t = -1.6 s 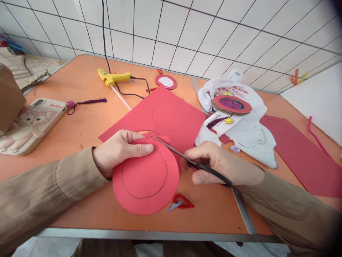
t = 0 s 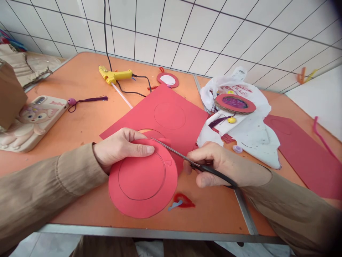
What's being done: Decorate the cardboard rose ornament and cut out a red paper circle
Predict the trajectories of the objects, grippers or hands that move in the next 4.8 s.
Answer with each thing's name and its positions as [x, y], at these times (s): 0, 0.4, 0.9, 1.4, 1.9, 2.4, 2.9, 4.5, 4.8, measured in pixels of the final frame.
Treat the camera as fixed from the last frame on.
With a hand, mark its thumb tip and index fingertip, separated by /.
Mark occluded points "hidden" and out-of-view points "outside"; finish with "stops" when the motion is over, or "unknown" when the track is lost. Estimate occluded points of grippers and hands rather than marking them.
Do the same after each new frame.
red paper circle with drawn ring: [143, 178] [142, 183] [141, 184] [140, 185] [139, 189] [140, 188] [140, 188] [139, 191] [153, 165]
black-handled scissors: [197, 166] [195, 167] [194, 168] [195, 168] [194, 171] [194, 171] [193, 170] [197, 167] [199, 142]
left hand: [159, 149]/[166, 148] [159, 154]/[164, 157] [158, 156]/[164, 157] [158, 157]/[163, 159] [158, 161]/[163, 164] [157, 160]/[163, 163] [157, 160]/[162, 163] [159, 163]/[160, 166] [162, 145]/[159, 143]
right hand: [195, 188]/[195, 178] [195, 192]/[196, 181] [193, 191]/[195, 182] [193, 193]/[196, 183] [195, 197]/[194, 185] [196, 197]/[194, 185] [193, 195]/[197, 185] [201, 192]/[194, 179] [194, 167]/[180, 148]

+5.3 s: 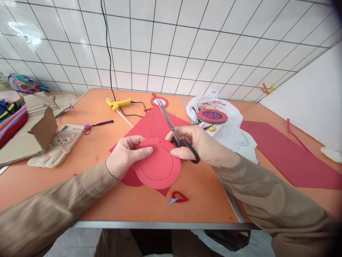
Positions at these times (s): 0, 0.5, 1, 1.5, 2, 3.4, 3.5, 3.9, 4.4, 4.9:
red paper circle with drawn ring: [157, 163] [150, 153] [156, 158] [153, 157] [154, 156] [151, 146] [151, 146] [152, 149] [153, 148] [154, 151]
black-handled scissors: [177, 138] [174, 138] [172, 139] [171, 141] [171, 138] stops
left hand: [158, 148]/[152, 148] [152, 141]/[149, 142] [156, 146]/[154, 148] [156, 150]/[155, 150] [156, 148]/[155, 150] [152, 146]/[153, 145] [153, 146]/[154, 146] [155, 149]/[154, 152] [154, 145]/[150, 154] [155, 147]/[151, 156]

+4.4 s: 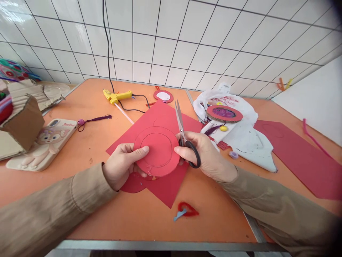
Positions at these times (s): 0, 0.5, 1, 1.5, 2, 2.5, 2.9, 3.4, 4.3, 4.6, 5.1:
red paper circle with drawn ring: [157, 151] [158, 155] [139, 131] [139, 129] [135, 126] [145, 133] [136, 125] [136, 125] [127, 117] [124, 114] [122, 107]
black-handled scissors: [184, 138] [183, 139] [186, 128] [187, 132] [188, 132] [191, 134] [193, 139] [190, 139] [189, 145] stops
plain red paper circle: [134, 184] [134, 184] [134, 184] [134, 184] [134, 184] [134, 184] [134, 184] [134, 184] [134, 184] [117, 188] [111, 224]
red paper sheet with round cutout: [160, 121] [160, 121] [167, 141] [167, 141] [166, 140] [170, 144] [166, 143] [166, 143] [156, 146] stops
left hand: [158, 149]/[153, 158] [160, 152]/[154, 161] [140, 132]/[134, 142] [136, 130]/[134, 140] [132, 127]/[128, 138] [141, 134]/[135, 147] [135, 126]/[128, 137] [134, 126]/[127, 137] [125, 119]/[120, 128] [121, 116]/[118, 126] [118, 111]/[115, 121]
right hand: [171, 149]/[179, 149] [168, 151]/[179, 150] [180, 139]/[187, 130] [183, 142]/[187, 133] [185, 140]/[191, 136] [191, 139]/[198, 135] [196, 144]/[206, 142] [188, 144]/[202, 143] [131, 215]/[142, 185] [129, 204]/[135, 194] [118, 253]/[123, 230]

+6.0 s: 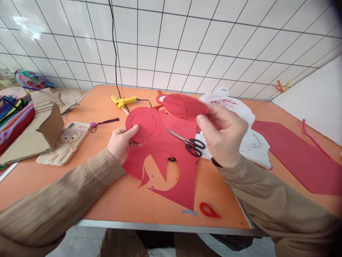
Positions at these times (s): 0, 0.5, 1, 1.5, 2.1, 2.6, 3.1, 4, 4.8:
red paper circle with drawn ring: [144, 125] [141, 123] [135, 118] [160, 129] [157, 131] [156, 130] [158, 135] stops
plain red paper circle: [184, 106] [156, 137] [158, 141] [166, 150] stops
left hand: [144, 125]/[141, 130] [143, 125]/[140, 132] [135, 118]/[134, 125] [163, 143]/[160, 145] [163, 145]/[158, 150] [163, 144]/[160, 150] [166, 154]/[168, 152] [167, 150]/[167, 152] [167, 150]/[167, 154]
right hand: [197, 116]/[192, 112] [169, 146]/[159, 145] [160, 159]/[157, 149] [168, 139]/[173, 146] [167, 140]/[173, 146] [165, 153]/[164, 153] [165, 150]/[170, 153] [167, 150]/[167, 154] [171, 141]/[180, 147]

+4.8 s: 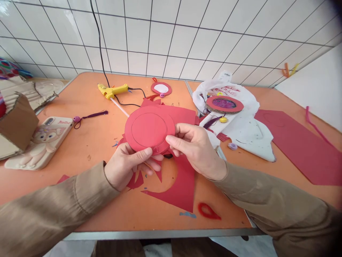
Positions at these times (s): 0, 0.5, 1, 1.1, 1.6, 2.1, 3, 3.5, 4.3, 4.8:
red paper circle with drawn ring: [150, 131] [123, 108] [136, 121] [139, 125] [148, 130] [153, 136] [156, 134] [154, 138] [142, 126] [134, 120]
left hand: [159, 149]/[160, 153] [137, 135]/[136, 137] [143, 141]/[140, 144] [146, 144]/[142, 147] [153, 152]/[147, 154] [156, 158]/[149, 161] [154, 151]/[150, 151] [154, 148]/[145, 134] [137, 129]/[133, 132] [132, 124]/[126, 127]
right hand: [164, 137]/[176, 145] [172, 126]/[174, 131] [161, 144]/[160, 129] [162, 144]/[158, 128] [165, 134]/[164, 113] [171, 139]/[166, 121] [169, 127]/[177, 137] [167, 129]/[168, 136] [162, 145]/[161, 146] [162, 169]/[149, 185]

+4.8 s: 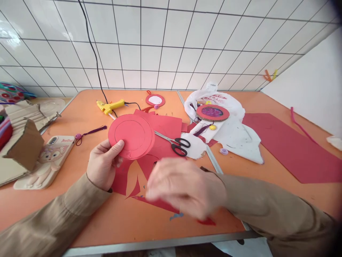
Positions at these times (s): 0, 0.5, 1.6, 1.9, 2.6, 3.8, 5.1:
red paper circle with drawn ring: [130, 136] [136, 140] [135, 140] [136, 143] [127, 133] [159, 147] [160, 142]
black-handled scissors: [175, 143] [175, 143] [177, 123] [184, 116] [181, 129] [185, 143] [186, 147]
plain red paper circle: [150, 146] [150, 146] [150, 146] [150, 146] [138, 125] [166, 128] [169, 156]
red paper sheet with round cutout: [159, 150] [159, 150] [159, 150] [159, 150] [147, 145] [132, 128] [132, 128]
left hand: [128, 141]/[123, 143] [133, 144]/[129, 148] [133, 143]/[129, 147] [132, 145]/[130, 147] [126, 134]/[124, 135] [156, 144]/[153, 141] [158, 144]/[153, 150]

